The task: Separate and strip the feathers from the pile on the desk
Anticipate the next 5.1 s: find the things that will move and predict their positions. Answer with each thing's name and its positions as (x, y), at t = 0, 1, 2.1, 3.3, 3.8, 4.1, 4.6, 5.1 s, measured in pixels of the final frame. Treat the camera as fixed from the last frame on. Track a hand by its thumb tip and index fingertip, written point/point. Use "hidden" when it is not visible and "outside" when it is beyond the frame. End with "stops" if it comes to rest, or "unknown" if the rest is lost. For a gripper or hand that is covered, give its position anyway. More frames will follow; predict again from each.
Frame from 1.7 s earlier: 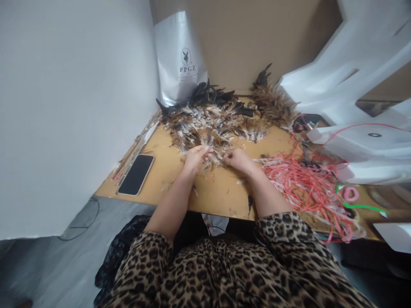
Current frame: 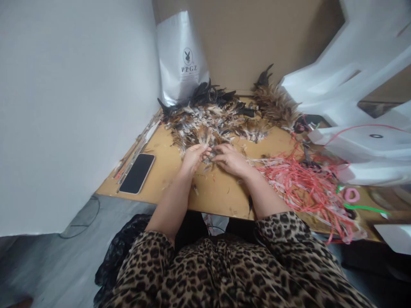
bunch of brown feathers: (204, 138) (216, 143) (214, 142) (203, 138) (212, 142) (214, 141) (216, 142) (195, 135)
left hand: (208, 145)/(208, 146) (218, 153)/(218, 155) (216, 151)/(215, 155) (208, 146)/(208, 147) (217, 152)/(218, 153) (217, 152)/(217, 155) (220, 153)/(219, 157) (202, 142)/(202, 142)
right hand: (217, 162)/(212, 161) (222, 146)/(224, 150) (219, 149)/(219, 151) (221, 151)/(221, 153) (219, 149)/(219, 149) (217, 150)/(217, 150) (218, 149)/(219, 150) (220, 149)/(219, 149)

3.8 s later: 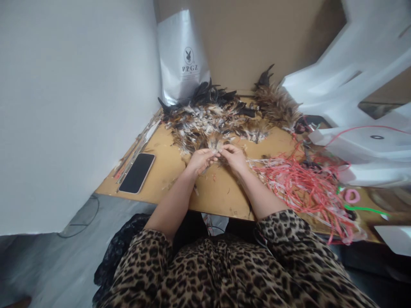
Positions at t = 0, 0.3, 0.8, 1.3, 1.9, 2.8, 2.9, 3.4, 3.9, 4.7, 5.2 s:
bunch of brown feathers: (213, 142) (214, 142) (216, 143) (196, 135) (202, 137) (211, 142) (211, 142) (212, 142) (213, 141) (196, 135) (199, 134)
left hand: (217, 152)/(218, 153) (218, 152)/(217, 155) (221, 154)/(219, 157) (202, 142)/(202, 142) (206, 145)/(207, 145) (215, 151)/(216, 151) (214, 150)/(214, 151) (215, 151)/(216, 153) (215, 150)/(214, 154) (203, 143)/(204, 143) (204, 143)/(206, 143)
right hand: (220, 150)/(220, 149) (218, 150)/(218, 150) (219, 150)/(220, 151) (221, 149)/(220, 150) (223, 139)/(225, 142) (220, 140)/(222, 143) (222, 139)/(223, 142) (221, 140)/(224, 142) (216, 146)/(218, 149) (213, 157)/(216, 158) (223, 147)/(223, 147)

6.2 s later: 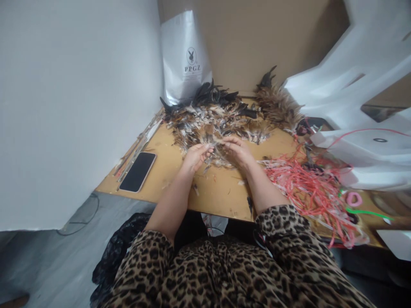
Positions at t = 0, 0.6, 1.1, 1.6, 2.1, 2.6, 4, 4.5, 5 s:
bunch of brown feathers: (207, 136) (195, 133) (197, 133) (203, 136) (210, 138) (211, 139) (199, 135) (208, 139) (213, 142)
small grey-white feather: hidden (226, 169) (229, 189) stops
left hand: (210, 146)/(211, 147) (201, 141)/(202, 141) (203, 141)/(203, 141) (209, 145)/(209, 145) (213, 148)/(213, 150) (214, 149)/(214, 152) (206, 143)/(206, 145) (212, 148)/(213, 149) (213, 151)/(213, 153)
right hand: (225, 144)/(224, 142) (222, 155)/(224, 157) (214, 153)/(213, 154) (217, 144)/(217, 146) (213, 146)/(217, 146) (214, 145)/(215, 146) (215, 149)/(218, 151) (218, 146)/(221, 149) (215, 147)/(216, 148)

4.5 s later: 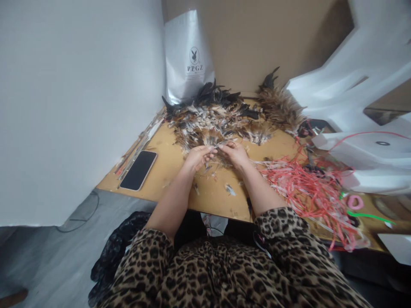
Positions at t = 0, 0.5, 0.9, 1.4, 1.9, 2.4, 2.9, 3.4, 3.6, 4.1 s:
bunch of brown feathers: (209, 139) (214, 142) (215, 138) (210, 137) (188, 130) (186, 129) (201, 134) (208, 138) (209, 138) (192, 133)
left hand: (213, 148)/(214, 149) (215, 151)/(215, 153) (217, 150)/(217, 154) (212, 146)/(212, 150) (196, 136)/(197, 138) (195, 136)/(196, 137) (207, 143)/(208, 144) (213, 147)/(214, 149) (214, 149)/(214, 151) (200, 139)/(200, 141)
right hand: (220, 146)/(223, 149) (217, 147)/(217, 148) (218, 146)/(218, 149) (218, 145)/(217, 145) (216, 149)/(215, 149) (201, 159)/(204, 160) (215, 144)/(217, 145) (214, 144)/(215, 145) (214, 144)/(215, 145) (212, 151)/(214, 154)

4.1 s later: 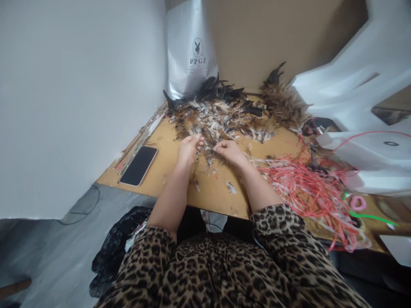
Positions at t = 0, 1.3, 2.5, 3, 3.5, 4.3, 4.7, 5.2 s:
bunch of brown feathers: (194, 128) (209, 134) (218, 135) stops
left hand: (202, 135)/(202, 138) (214, 143)/(214, 145) (218, 147)/(216, 152) (217, 148)/(218, 151) (218, 150)/(218, 151) (218, 145)/(217, 148) stops
right hand: (213, 148)/(215, 151) (216, 141)/(216, 142) (215, 145)/(217, 148) (214, 143)/(219, 149) (215, 144)/(219, 148) (256, 156)/(256, 156) (269, 171)/(268, 171) (266, 166)/(270, 167)

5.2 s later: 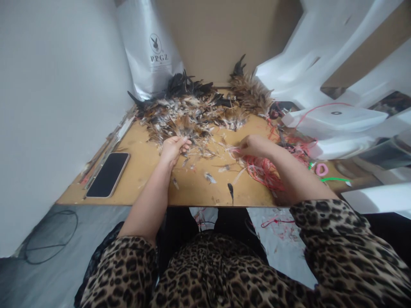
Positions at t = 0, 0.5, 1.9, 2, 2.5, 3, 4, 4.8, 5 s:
bunch of brown feathers: (187, 131) (186, 130) (185, 130) (185, 130) (186, 130) (190, 133) (196, 137) (207, 137) (196, 131)
thin pink tying string: (234, 151) (210, 129) (213, 142) (214, 142) (206, 134) (195, 145) (197, 148) (203, 147) (197, 144)
left hand: (188, 138)/(189, 140) (187, 137)/(188, 139) (187, 139)/(188, 139) (187, 139)/(188, 139) (188, 140)/(190, 139) (191, 142)/(193, 142) (197, 147)/(195, 152) (203, 147)/(201, 152) (197, 141)/(195, 145)
right hand: (239, 151)/(243, 152) (211, 128)/(214, 131) (244, 138)/(247, 139) (247, 138)/(250, 138) (221, 126)/(219, 125) (196, 147)/(195, 145) (201, 146)/(202, 149) unknown

